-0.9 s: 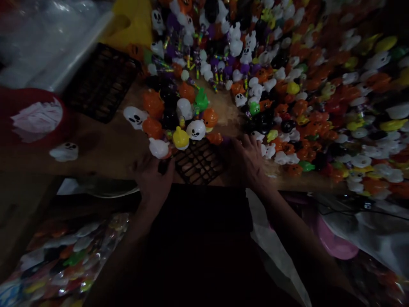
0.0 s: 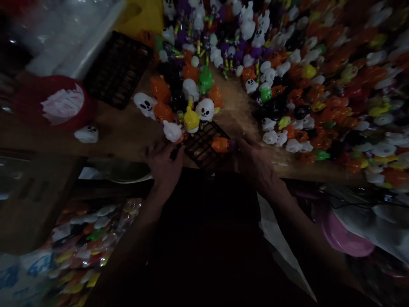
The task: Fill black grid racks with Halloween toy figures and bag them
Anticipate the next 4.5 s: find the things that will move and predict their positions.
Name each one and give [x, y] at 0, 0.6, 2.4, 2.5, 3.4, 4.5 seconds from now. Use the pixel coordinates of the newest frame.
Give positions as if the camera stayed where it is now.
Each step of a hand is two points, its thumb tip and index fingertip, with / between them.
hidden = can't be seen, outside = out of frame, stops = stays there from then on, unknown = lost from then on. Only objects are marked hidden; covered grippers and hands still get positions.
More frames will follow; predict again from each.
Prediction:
black grid rack holding toys: [204, 143] [216, 138] [216, 137] [212, 144] [206, 140] [213, 127]
orange pumpkin toy with purple collar: [220, 144] [202, 132] [185, 128] stops
left hand: [182, 146]/[181, 148] [181, 147]/[184, 144] [195, 150]/[197, 145] [194, 147]/[193, 145] [190, 146]/[186, 144] [201, 127]/[205, 109]
right hand: [237, 151]/[230, 148] [193, 145]/[196, 147] unknown

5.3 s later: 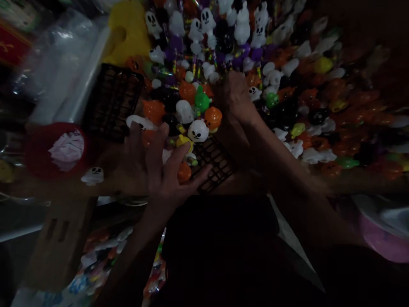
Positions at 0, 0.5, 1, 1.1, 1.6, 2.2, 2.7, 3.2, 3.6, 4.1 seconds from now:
white skull-faced toy: hidden [222, 157] [198, 161] [199, 159] [199, 160] hidden hidden hidden [197, 163] [197, 163]
orange pumpkin toy with green collar: hidden hidden hidden hidden hidden hidden hidden [167, 53] [248, 97] [229, 132]
right hand: [222, 69]/[223, 89] [205, 164]/[203, 163] [198, 164]/[202, 171] [201, 164]/[202, 170] [199, 172]/[194, 166] [238, 93]/[228, 96] [174, 52]/[174, 58] [194, 69]/[194, 73] [236, 128]/[237, 126] [213, 149]/[213, 153]

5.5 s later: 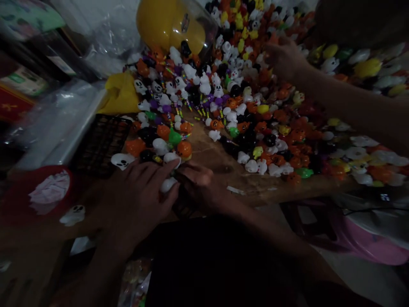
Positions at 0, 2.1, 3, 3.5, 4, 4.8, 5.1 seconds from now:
orange pumpkin toy: hidden [149, 69] [179, 116] [205, 157] [191, 165] hidden hidden
right hand: [179, 177]/[173, 181] [153, 86]/[158, 89] unknown

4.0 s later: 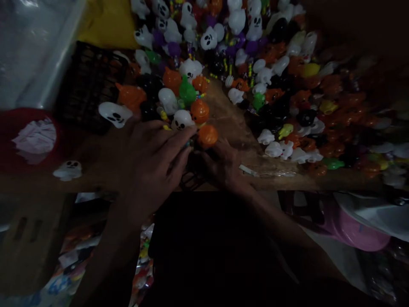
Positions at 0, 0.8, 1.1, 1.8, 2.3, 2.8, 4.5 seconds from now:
orange pumpkin toy: [207, 136] hidden hidden [196, 138] stops
left hand: [186, 149]/[196, 128] [201, 140]/[209, 134] [198, 143]/[210, 136] [200, 144]/[206, 122] [199, 149]/[212, 120] [218, 138]/[214, 119] [202, 134]/[205, 125]
right hand: [197, 149]/[199, 153] [194, 157]/[189, 156] [201, 153]/[195, 152] [263, 108]/[262, 118] [207, 140]/[199, 138] [210, 138]/[199, 128] [215, 137]/[211, 137]

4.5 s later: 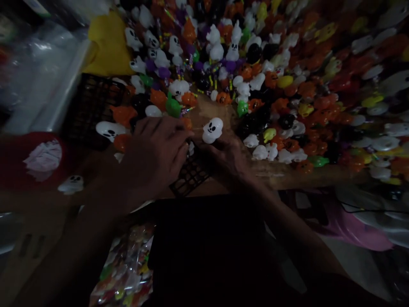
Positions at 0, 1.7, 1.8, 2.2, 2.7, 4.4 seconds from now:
black grid rack holding toys: [190, 172] [185, 171] [185, 170] [191, 161] [195, 156] [190, 153]
white ghost toy: [213, 130] [201, 119] stops
orange pumpkin toy with white collar: hidden hidden hidden [230, 136] [224, 143] [173, 195]
left hand: [187, 142]/[191, 135] [169, 196]/[166, 184] [172, 191]/[168, 181] [184, 177]/[178, 172] [183, 174]/[184, 166] [184, 182]/[179, 170]

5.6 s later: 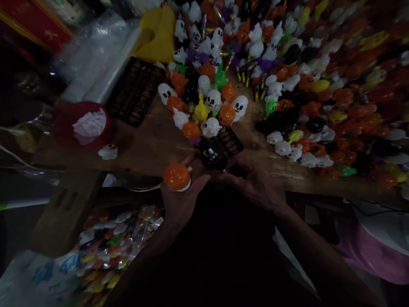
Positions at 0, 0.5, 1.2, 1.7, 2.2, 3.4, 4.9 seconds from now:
orange pumpkin toy with white collar: [176, 177] [181, 182] [171, 176] [147, 180] [190, 194] [227, 142] [225, 136]
black toy figure: [213, 153] [217, 162] [213, 145] [205, 143] [200, 143] stops
white ghost toy with purple collar: [276, 36] [276, 36] [276, 36] [276, 36] [276, 36] [276, 36] [295, 24]
left hand: [207, 173]/[193, 155] [217, 175]/[208, 161] [193, 175]/[196, 168] [178, 182]/[183, 177] [207, 194]/[202, 172] [239, 140]/[244, 110] [229, 134]/[221, 119]
right hand: [216, 173]/[222, 174] [211, 183]/[213, 180] [203, 156]/[206, 159] [203, 158]/[204, 160] [205, 192]/[196, 188] [213, 156]/[213, 159] [286, 58]/[287, 57]

